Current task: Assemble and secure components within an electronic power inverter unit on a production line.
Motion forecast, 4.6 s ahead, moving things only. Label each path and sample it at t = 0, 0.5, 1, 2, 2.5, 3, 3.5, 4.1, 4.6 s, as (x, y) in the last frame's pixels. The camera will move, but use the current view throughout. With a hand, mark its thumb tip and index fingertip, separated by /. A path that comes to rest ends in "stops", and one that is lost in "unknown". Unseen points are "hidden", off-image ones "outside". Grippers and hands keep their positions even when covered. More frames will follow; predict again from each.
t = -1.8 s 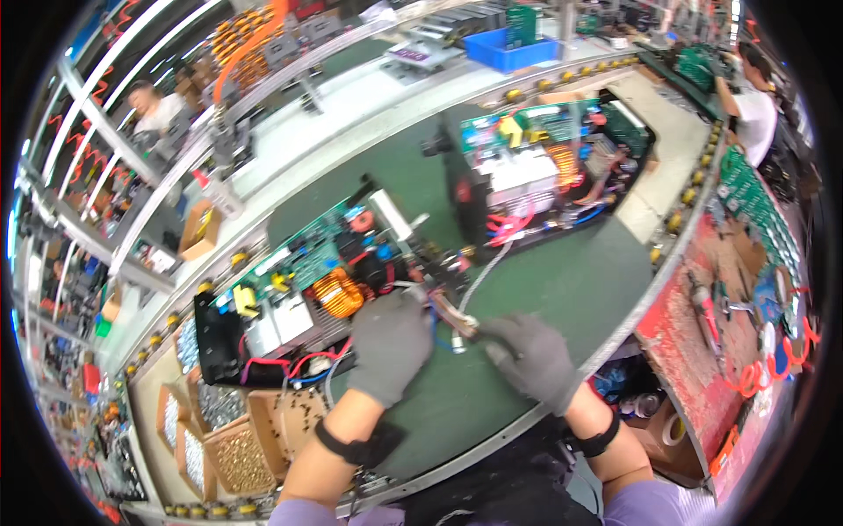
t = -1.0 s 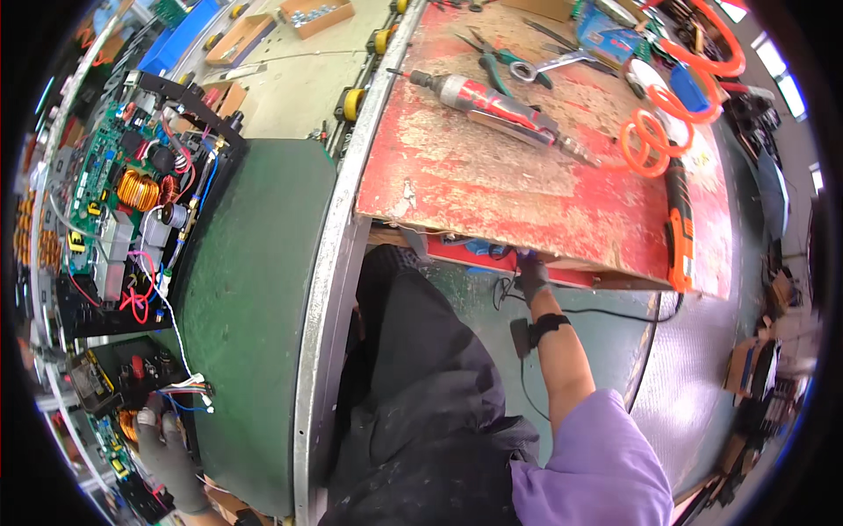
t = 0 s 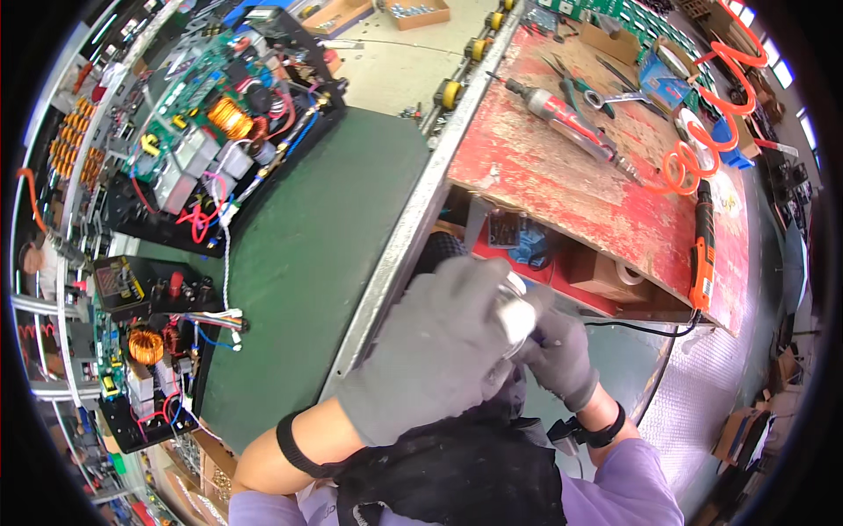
white mug with blue handle: (516, 329) (394, 248) (292, 196) (291, 211) stops
round metal mug lid with cream lining: (507, 292) (279, 317) (269, 345) stops
glass water bottle in black sleeve with strap: hidden hidden hidden hidden (527, 246) (527, 246) (556, 241) (571, 248) (570, 246)
steel bottle cap with dark interior: hidden hidden hidden hidden (679, 263) (669, 241) stops
left hand: (486, 357)/(537, 301) (300, 334)/(259, 277) (277, 379)/(212, 341) (202, 396)/(146, 371) (227, 408)/(169, 380) (232, 397)/(179, 363) (213, 406)/(171, 373) (216, 391)/(182, 355) (234, 401)/(197, 365)
right hand: (502, 343)/(517, 324) (435, 264)/(461, 241) (321, 206)/(345, 175) (580, 250)/(584, 237) (660, 277)/(704, 243) (679, 274)/(712, 271) (564, 236)/(581, 225) (590, 247)/(594, 236) (616, 242)/(625, 229)

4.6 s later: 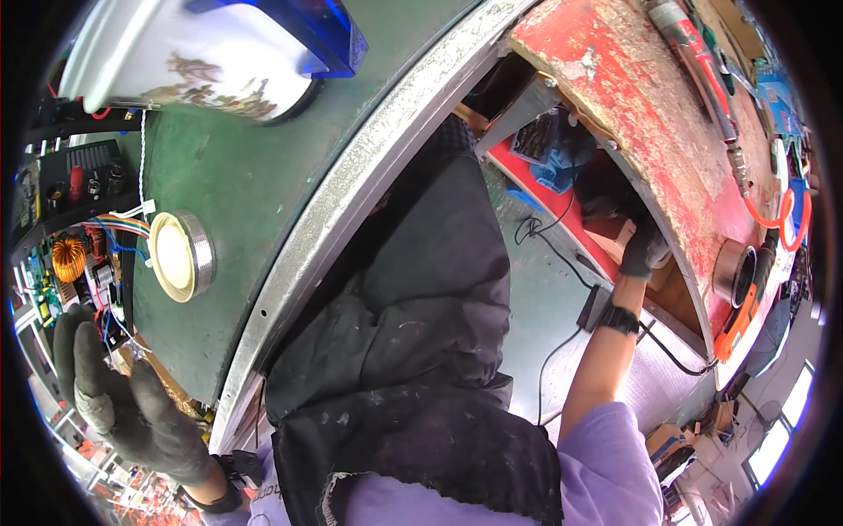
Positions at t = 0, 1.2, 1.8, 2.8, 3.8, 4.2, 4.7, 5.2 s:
glass water bottle in black sleeve with strap: (606, 193) hidden hidden hidden hidden hidden (675, 393) (582, 276)
left hand: (126, 362)/(79, 316) (438, 493)/(513, 217) outside/(663, 142) outside/(744, 171) unknown

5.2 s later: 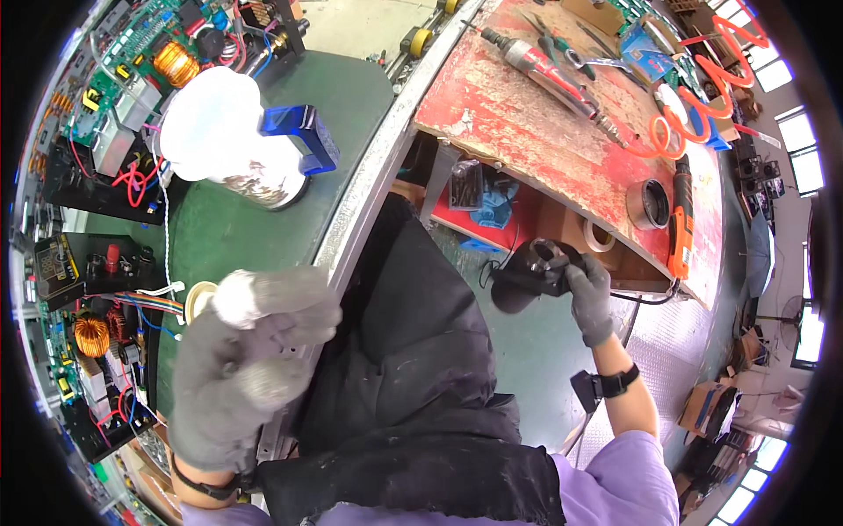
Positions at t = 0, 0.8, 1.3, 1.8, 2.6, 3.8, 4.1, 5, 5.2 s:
glass water bottle in black sleeve with strap: (532, 274) (532, 222) (534, 223) (534, 216) (534, 216) (534, 216) (534, 216) (515, 229) (524, 223)
steel bottle cap with dark interior: (648, 204) (648, 204) (648, 204) (648, 204) (625, 266) (561, 214) hidden hidden hidden
left hand: (284, 379)/(297, 273) (233, 380)/(227, 307) (220, 377)/(212, 303) (227, 395)/(222, 317) (192, 434)/(186, 354) (208, 389)/(194, 333) (213, 378)/(199, 325) (203, 372)/(184, 342) (222, 342)/(210, 333)
right hand: (564, 271)/(552, 265) (554, 215)/(558, 209) (551, 225)/(556, 219) (562, 234)/(578, 231) (566, 287)/(624, 244) (545, 209)/(554, 193) (550, 210)/(557, 194) (500, 224)/(509, 213) (503, 211)/(507, 201)

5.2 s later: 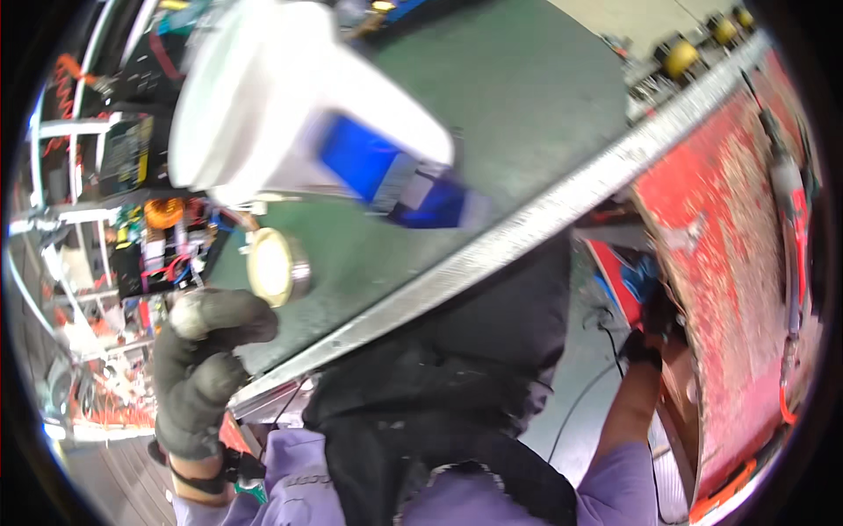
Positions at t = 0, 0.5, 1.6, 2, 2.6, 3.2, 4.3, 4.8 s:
white mug with blue handle: (310, 116) (310, 116) (227, 512) outside hidden hidden hidden hidden
round metal mug lid with cream lining: (277, 266) (277, 266) (273, 267) (279, 266) (282, 264) (281, 267) (289, 263) (227, 279)
glass water bottle in black sleeve with strap: (657, 308) (664, 281) hidden hidden hidden hidden hidden hidden
left hand: (229, 379)/(250, 305) (293, 337)/(214, 228) (314, 307)/(244, 228) (317, 301)/(246, 230) (319, 299)/(246, 227) (322, 305)/(250, 225) (334, 301)/(259, 215) (276, 301)/(190, 226)
right hand: (649, 283)/(660, 273) (664, 317)/(678, 296) outside unknown

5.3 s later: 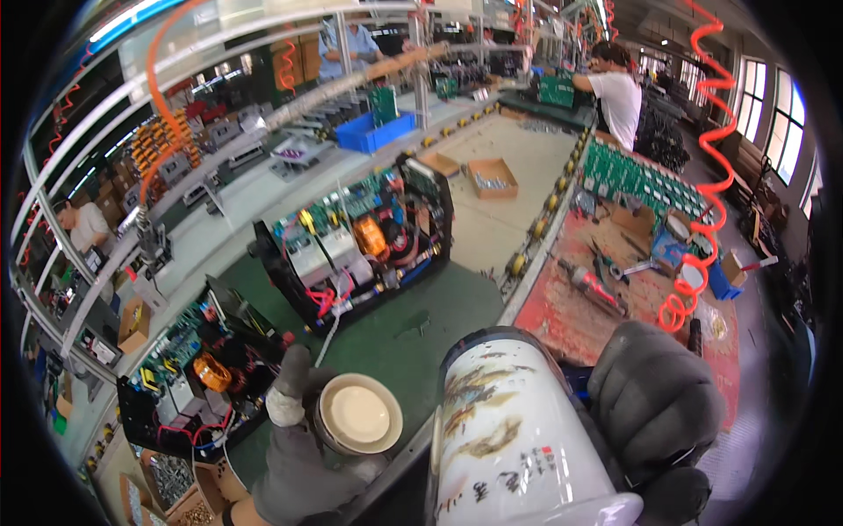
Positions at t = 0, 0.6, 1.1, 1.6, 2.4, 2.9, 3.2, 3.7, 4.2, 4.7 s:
white mug with blue handle: (520, 437) (549, 438) (555, 438) (564, 432) (570, 425) (572, 420) hidden hidden hidden (581, 383)
round metal mug lid with cream lining: (358, 414) (540, 419) (590, 415) (573, 422) (578, 419) hidden hidden hidden hidden (591, 374)
left hand: (383, 458)/(296, 359) (521, 446)/(568, 404) (571, 435)/(613, 383) (506, 398)/(492, 350) (504, 405)/(489, 368) (487, 411)/(488, 371) (486, 408)/(488, 369) (476, 418)/(475, 378) (413, 438)/(399, 400) (377, 407)/(377, 371)
right hand: (641, 514)/(613, 461) (581, 421)/(585, 434) (571, 431)/(564, 444) (568, 441)/(559, 446) (576, 427)/(572, 426) (573, 427)/(574, 418) (575, 419)/(576, 415) (592, 401)/(590, 399) (556, 403)/(556, 392) (547, 417)/(544, 412)

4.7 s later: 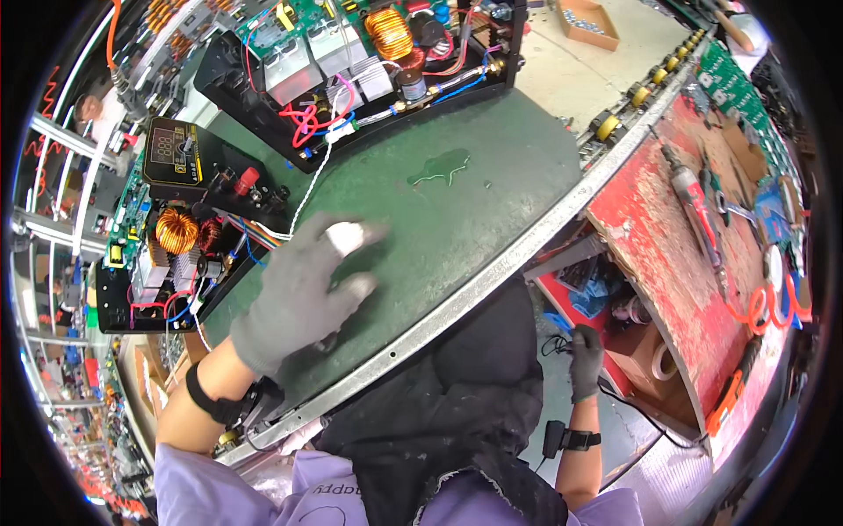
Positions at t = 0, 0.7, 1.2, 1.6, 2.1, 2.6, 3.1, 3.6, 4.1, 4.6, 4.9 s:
grey rag glove with green cuff: hidden hidden hidden (729, 141) (493, 160) (443, 194) (502, 144) (458, 152) (472, 142) (522, 142) (447, 212)
left hand: (362, 287)/(373, 233) (363, 282)/(359, 238) (365, 274)/(371, 232) (365, 291)/(362, 248) (369, 279)/(373, 233) (379, 279)/(378, 233) (381, 277)/(384, 229) (383, 277)/(384, 231) (379, 275)/(381, 226) (367, 263)/(359, 213) (362, 265)/(354, 214)
right hand: (574, 334)/(574, 327) (715, 124)/(727, 115) (760, 115)/(761, 123) (737, 121)/(745, 125) (512, 87)/(513, 97) (432, 199)/(441, 163) (505, 126)/(506, 108) (457, 157)/(452, 135) (481, 151)/(462, 132) (519, 154)/(502, 142) (474, 213)/(441, 192)

